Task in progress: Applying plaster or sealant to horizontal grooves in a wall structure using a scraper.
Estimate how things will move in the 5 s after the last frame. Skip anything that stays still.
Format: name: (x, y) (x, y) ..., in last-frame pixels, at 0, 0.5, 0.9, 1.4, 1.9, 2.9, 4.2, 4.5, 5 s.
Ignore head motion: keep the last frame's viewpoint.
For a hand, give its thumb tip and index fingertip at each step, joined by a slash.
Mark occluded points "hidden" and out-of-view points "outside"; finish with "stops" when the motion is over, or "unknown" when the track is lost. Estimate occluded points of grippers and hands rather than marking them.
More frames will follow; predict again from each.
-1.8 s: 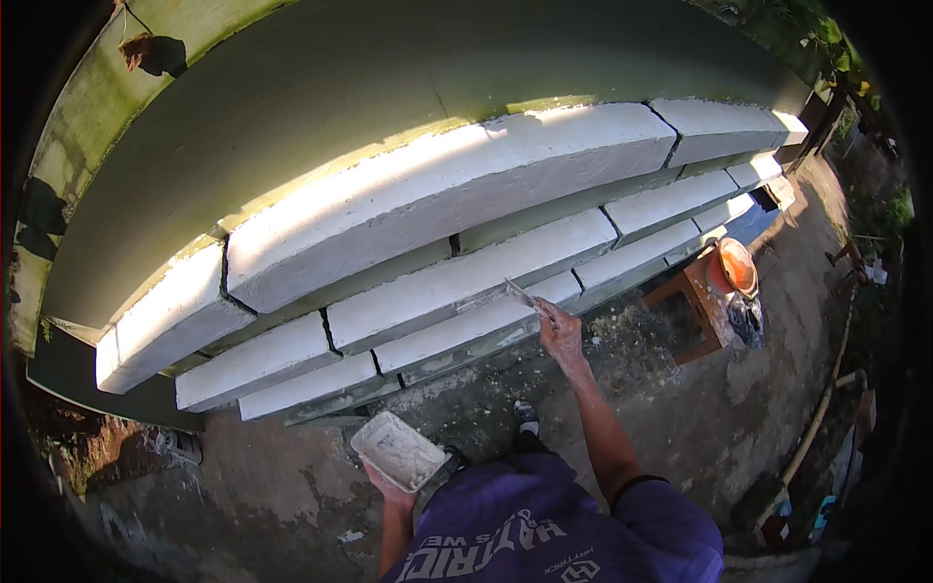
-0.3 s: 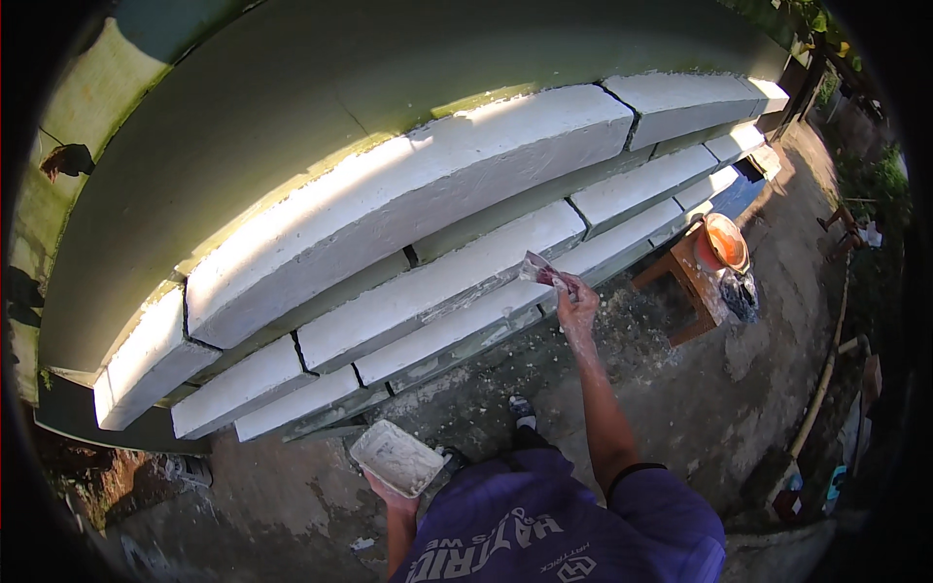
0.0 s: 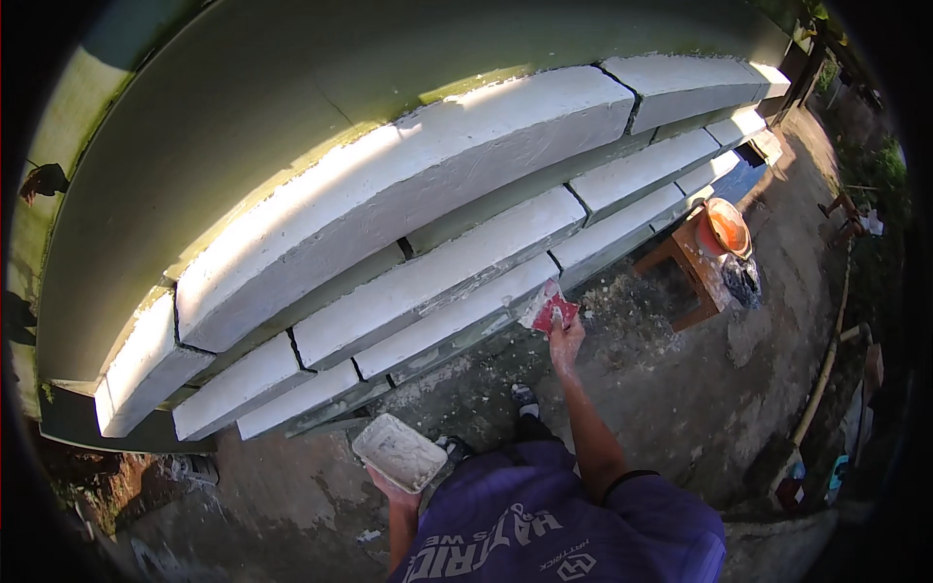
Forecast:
white plastic plaster tub: (398, 453) (419, 450) (478, 393) (521, 347) (525, 347) hidden hidden (413, 436) (401, 451)
red plastic scraper: (548, 309) (534, 296) (526, 297) (527, 297) (532, 326) (506, 369) (509, 265) (455, 315) (462, 299)
left hand: (362, 459)/(382, 433) (381, 451)/(408, 426) (444, 388)/(473, 379) (490, 339)/(517, 332) (493, 339)/(520, 331) unknown
right hand: (558, 311)/(559, 307) (542, 293)/(541, 277) (529, 293)/(530, 278) (539, 291)/(528, 279) (543, 326)/(534, 309) (511, 367)/(508, 353) (489, 292)/(513, 263) (464, 340)/(462, 308) (460, 326)/(470, 299)

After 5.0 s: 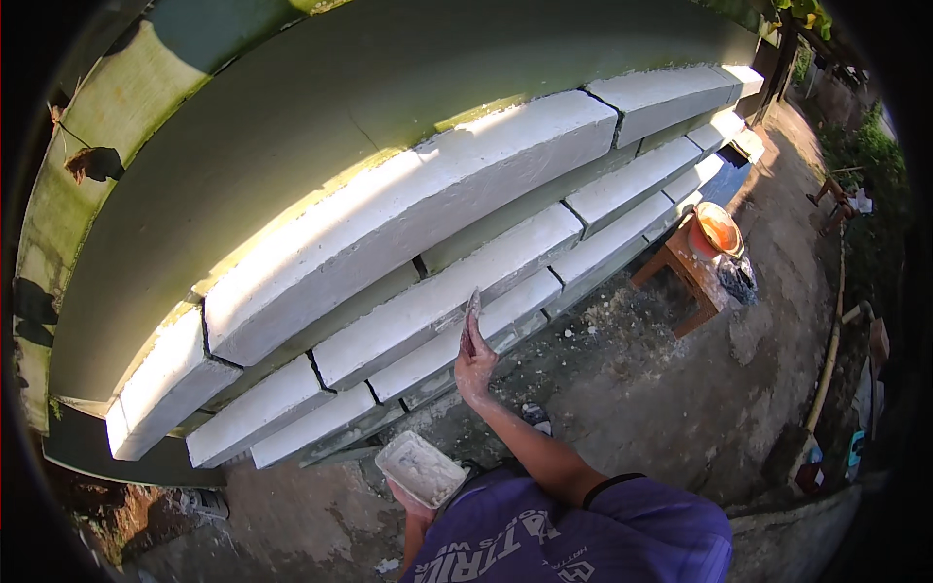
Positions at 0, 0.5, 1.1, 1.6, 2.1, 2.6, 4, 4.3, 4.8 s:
white plastic plaster tub: (421, 469) (409, 473) (407, 481) (390, 493) (393, 497) (414, 487) (427, 473) stops
red plastic scraper: (472, 315) (462, 327) (427, 352) (484, 353) (506, 326) (498, 334) (475, 328) (539, 311) (565, 264)
left hand: (382, 474)/(405, 449) (372, 477)/(394, 454) (371, 484)/(392, 461) (356, 495)/(378, 474) (359, 503)/(377, 480) (379, 493)/(398, 468) (391, 484)/(408, 457) stops
right hand: (472, 341)/(480, 314) (458, 348)/(459, 336) (427, 373)/(431, 343) (466, 375)/(479, 349) (490, 350)/(501, 322) (504, 352)/(500, 325) (490, 356)/(484, 322) (545, 338)/(538, 305) (561, 293)/(563, 261)

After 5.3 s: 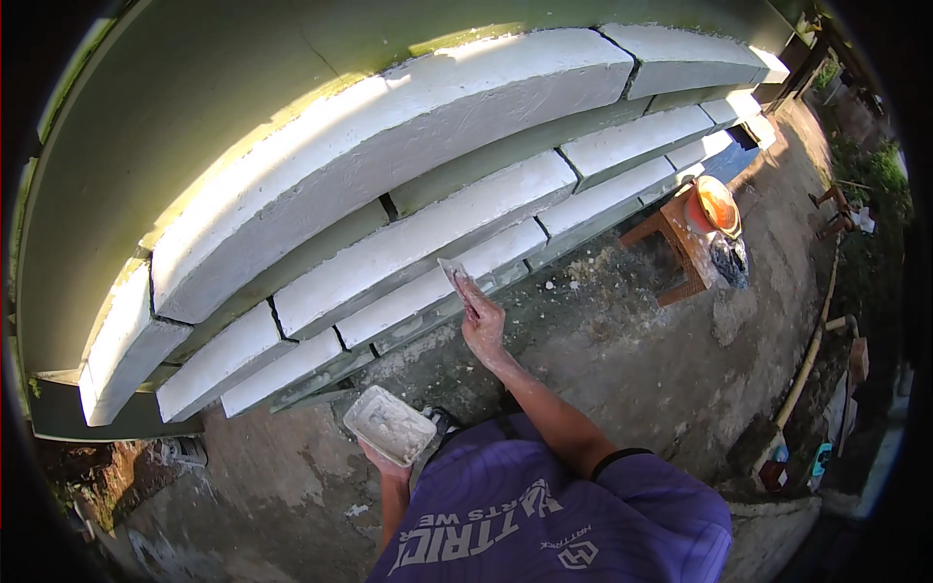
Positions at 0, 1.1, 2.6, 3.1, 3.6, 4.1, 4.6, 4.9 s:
white plastic plaster tub: (389, 426) (388, 429) (377, 411) (394, 408) (386, 402) (390, 401) (394, 400) (399, 392)
red plastic scraper: (458, 284) (474, 249) (392, 381) (426, 354) (426, 384) (381, 408) (379, 404) (387, 389)
left hand: (355, 432)/(374, 406) (352, 438)/(370, 410) (330, 416)/(363, 383) (344, 416)/(379, 384) (346, 424)/(367, 385) (345, 418)/(372, 377) (348, 410)/(376, 373) (348, 401)/(377, 368)
right hand: (474, 309)/(467, 275) (461, 280)/(470, 246) (397, 392)/(385, 382) (435, 351)/(431, 341) (432, 377)/(426, 353) (396, 410)/(377, 383) (390, 408)/(369, 386) (394, 392)/(377, 374)

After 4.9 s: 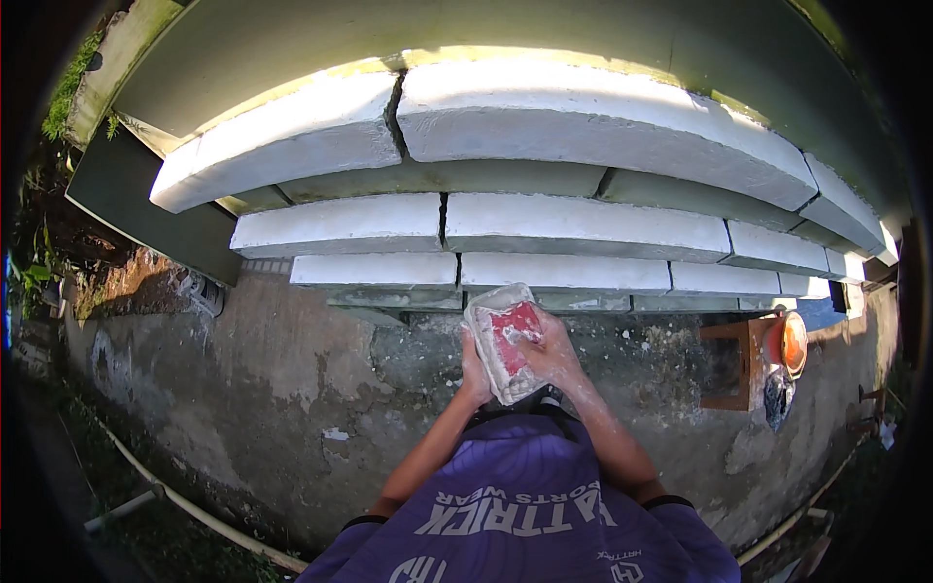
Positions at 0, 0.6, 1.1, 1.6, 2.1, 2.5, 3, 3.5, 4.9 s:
red plastic scraper: (512, 334) (518, 343) (536, 342) (541, 337) (507, 337) (506, 338) (519, 334) (533, 335) (515, 329)
right hand: (517, 339)/(509, 316) (521, 346)/(516, 327) (539, 345)/(535, 320) (549, 345)/(541, 321) (512, 344)/(507, 324) (516, 348)/(508, 323) (518, 339)/(515, 319) (537, 337)/(535, 319) (520, 339)/(520, 320)

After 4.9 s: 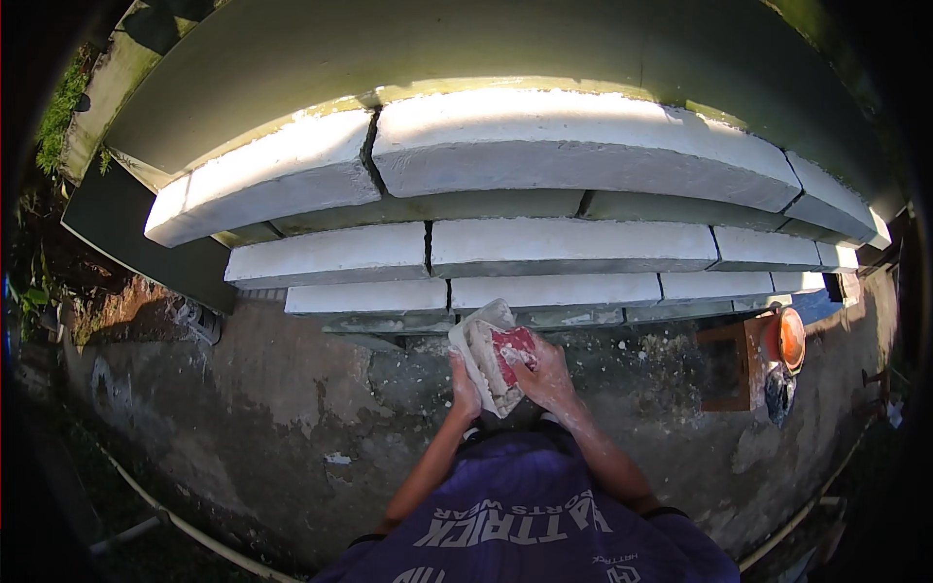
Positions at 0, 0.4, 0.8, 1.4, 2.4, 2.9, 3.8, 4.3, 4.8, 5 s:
white plastic plaster tub: (491, 359) (482, 361) (493, 360) (507, 360) (538, 354) (526, 355) (509, 360) (462, 378) (441, 389) (434, 392)
red plastic scraper: (504, 351) (529, 353) (535, 353) (584, 337) (580, 347) (562, 353) (550, 353) (615, 320) (563, 280) (582, 313)
left hand: (447, 350)/(473, 330) (436, 354)/(468, 335) (448, 349)/(478, 330) (461, 347)/(492, 329) (494, 341)/(532, 326) (482, 341)/(522, 329) (459, 354)/(489, 334) (418, 376)/(450, 353) (394, 392)/(423, 367) unknown
right hand: (510, 360)/(509, 342) (531, 361)/(536, 343) (537, 367)/(543, 345) (583, 352)/(585, 338) (584, 361)/(580, 342) (571, 370)/(567, 351) (565, 363)/(558, 339) (610, 338)/(615, 327) (550, 306)/(570, 280) (571, 337)/(592, 305)

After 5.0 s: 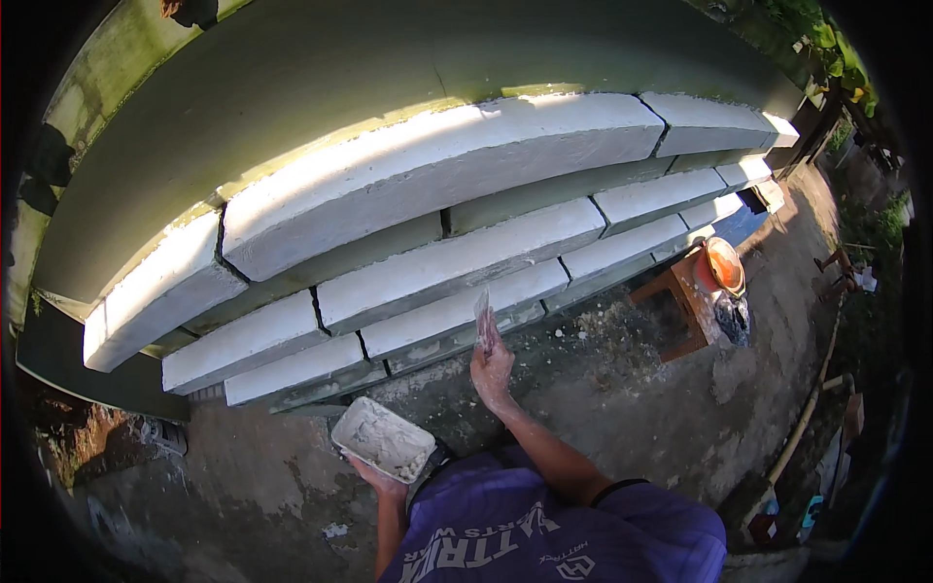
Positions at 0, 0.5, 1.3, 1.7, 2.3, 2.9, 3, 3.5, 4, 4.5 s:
white plastic plaster tub: (376, 440) (368, 448) (359, 427) (384, 419) (386, 417) (398, 454) (412, 470) (459, 504) (460, 502) (469, 495)
red plastic scraper: (485, 324) (503, 280) (508, 310) (517, 295) (497, 290) (489, 299) (495, 304) (511, 305) (526, 288) (543, 287)
right hand: (483, 350)/(492, 313) (492, 301)/(514, 271) (503, 339)/(514, 298) (519, 325)/(519, 287) (488, 311)/(502, 285) (485, 323)/(478, 303) (492, 331)/(484, 312) (517, 327)/(505, 309) (524, 309)/(515, 291) (545, 309)/(538, 290)

